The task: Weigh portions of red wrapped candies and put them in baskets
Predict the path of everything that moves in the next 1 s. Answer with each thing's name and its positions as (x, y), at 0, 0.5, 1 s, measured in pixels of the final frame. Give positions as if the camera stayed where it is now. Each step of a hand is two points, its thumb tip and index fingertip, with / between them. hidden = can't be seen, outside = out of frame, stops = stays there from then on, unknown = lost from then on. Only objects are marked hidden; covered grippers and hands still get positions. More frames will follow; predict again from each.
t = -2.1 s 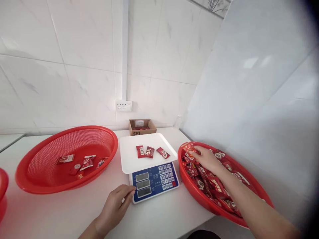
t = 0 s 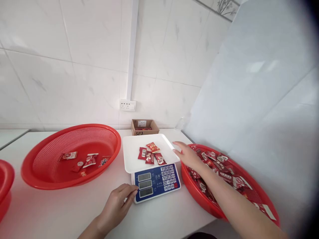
right hand: (174, 150)/(172, 143) (206, 171)/(204, 165) (209, 162)/(206, 159)

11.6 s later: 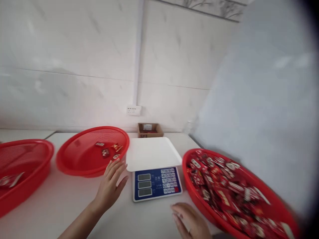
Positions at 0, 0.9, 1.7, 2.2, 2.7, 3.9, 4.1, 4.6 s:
red candy packet with round logo: hidden (236, 173) (187, 154) (148, 154) stops
small red candy packet: hidden hidden hidden (166, 147) (164, 155) stops
left hand: (126, 175)/(128, 166) (137, 195)/(141, 193) (137, 195)/(141, 196) (137, 196)/(142, 197) (136, 195)/(141, 196) (139, 197)/(143, 196) stops
right hand: (174, 214)/(168, 209) (228, 171)/(227, 166) (187, 148)/(187, 145) (158, 148)/(161, 142) (189, 153)/(191, 145) (214, 174)/(209, 172) (215, 173)/(210, 168) (214, 181)/(208, 170)

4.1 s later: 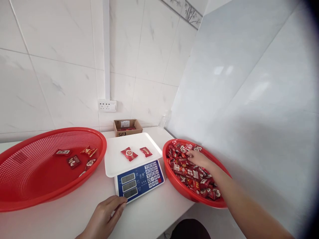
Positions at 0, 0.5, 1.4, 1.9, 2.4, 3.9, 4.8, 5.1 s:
bright orange-red wrapped candy: hidden hidden (156, 146) (136, 151) stops
bunch of dark red candy packets: hidden hidden hidden hidden hidden hidden (163, 144) (143, 148)
right hand: (188, 159)/(183, 155) (186, 165)/(182, 157) (154, 149)/(153, 148) (156, 146)/(152, 139) (182, 163)/(180, 161) (179, 165)/(179, 163) (161, 145)/(160, 142) (146, 139)/(146, 138)

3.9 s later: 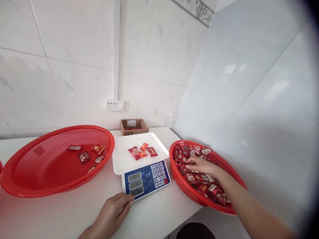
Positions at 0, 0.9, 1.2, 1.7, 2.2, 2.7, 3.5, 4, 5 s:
bunch of dark red candy packets: hidden (170, 145) (150, 147) (144, 146) stops
red and gold candy packet: hidden hidden hidden hidden hidden hidden (197, 173) (197, 168) (143, 160)
left hand: (131, 202)/(135, 202) (130, 202)/(135, 203) (130, 201)/(135, 202) (129, 203)/(135, 204) (129, 203)/(135, 204) (131, 205)/(135, 205) (132, 204)/(137, 205) (132, 205)/(137, 206) (133, 210)/(137, 209)
right hand: (187, 166)/(186, 165) (168, 145)/(167, 142) (153, 138)/(152, 138) (146, 145)/(145, 141) (149, 147)/(148, 142) (168, 153)/(167, 150) (196, 171)/(195, 171) (201, 166)/(197, 165) (160, 180)/(159, 180)

